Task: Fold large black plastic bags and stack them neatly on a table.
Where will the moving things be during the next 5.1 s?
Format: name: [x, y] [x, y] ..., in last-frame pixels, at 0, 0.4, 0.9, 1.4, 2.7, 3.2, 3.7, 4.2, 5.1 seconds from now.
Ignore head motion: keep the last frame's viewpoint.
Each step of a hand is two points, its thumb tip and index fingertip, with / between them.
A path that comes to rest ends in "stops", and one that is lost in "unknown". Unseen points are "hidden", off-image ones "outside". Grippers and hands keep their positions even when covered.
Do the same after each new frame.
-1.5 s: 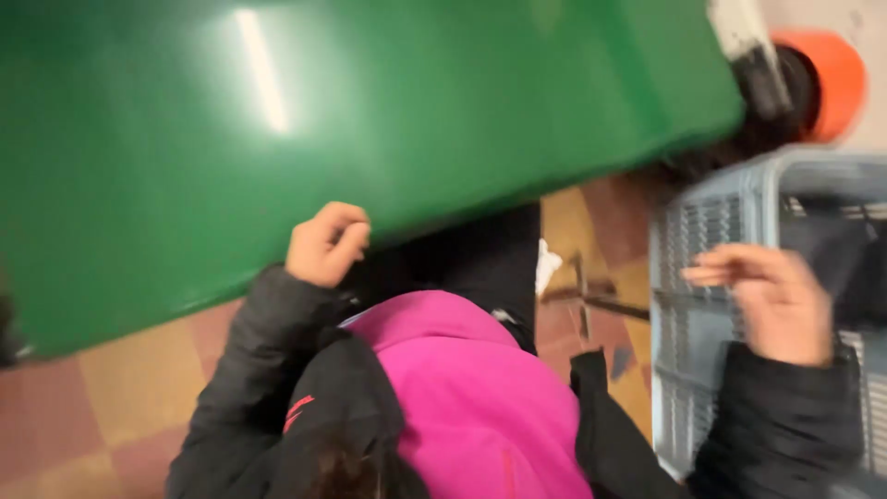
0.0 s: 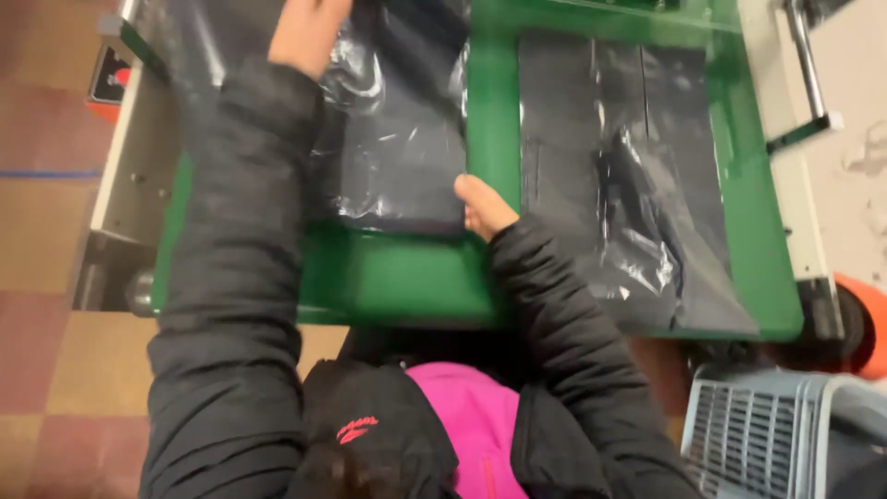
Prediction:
black plastic bag: [363, 97] [360, 115] [357, 129] [370, 131] [321, 180] [254, 228] [243, 219] [261, 253] [364, 197]
black plastic bag: [624, 183] [624, 183] [624, 183] [624, 183] [624, 183] [624, 183] [624, 183] [558, 213] [575, 146]
left hand: [336, 14]/[332, 1] [219, 195]/[187, 193] [218, 209]/[211, 210] [231, 219]/[218, 215] [205, 166]/[203, 155] [192, 316]/[191, 307] [168, 185]/[204, 222] [260, 198]/[227, 157] [522, 41]/[513, 26]
right hand: [465, 175]/[444, 184] [462, 237]/[468, 227] [492, 51]/[501, 63] [512, 60]/[525, 54] [461, 238]/[446, 231] [277, 331]/[247, 276] [331, 262]/[316, 260] [602, 218]/[604, 200] [697, 105]/[707, 102]

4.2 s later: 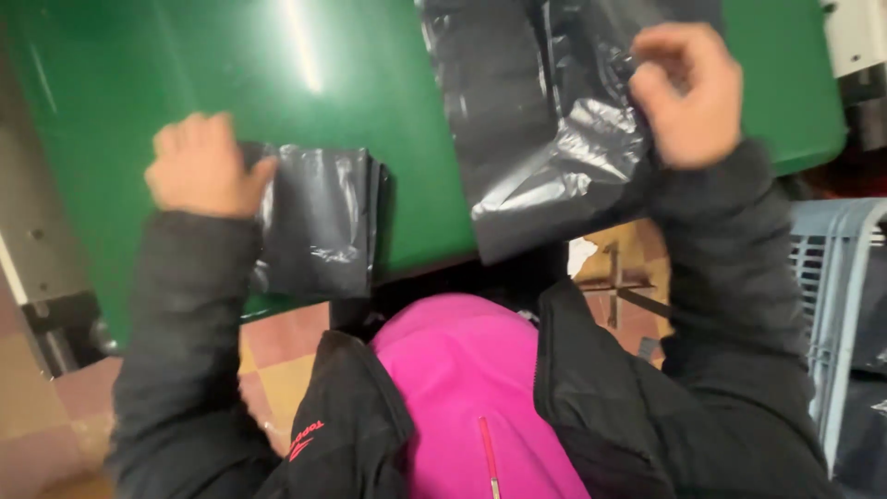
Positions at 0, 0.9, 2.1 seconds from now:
black plastic bag: [302, 219] [381, 132] [381, 132]
black plastic bag: [575, 90] [578, 5] outside
left hand: [276, 166]/[229, 134] outside [554, 3]/outside
right hand: [635, 79]/[634, 57] outside unknown

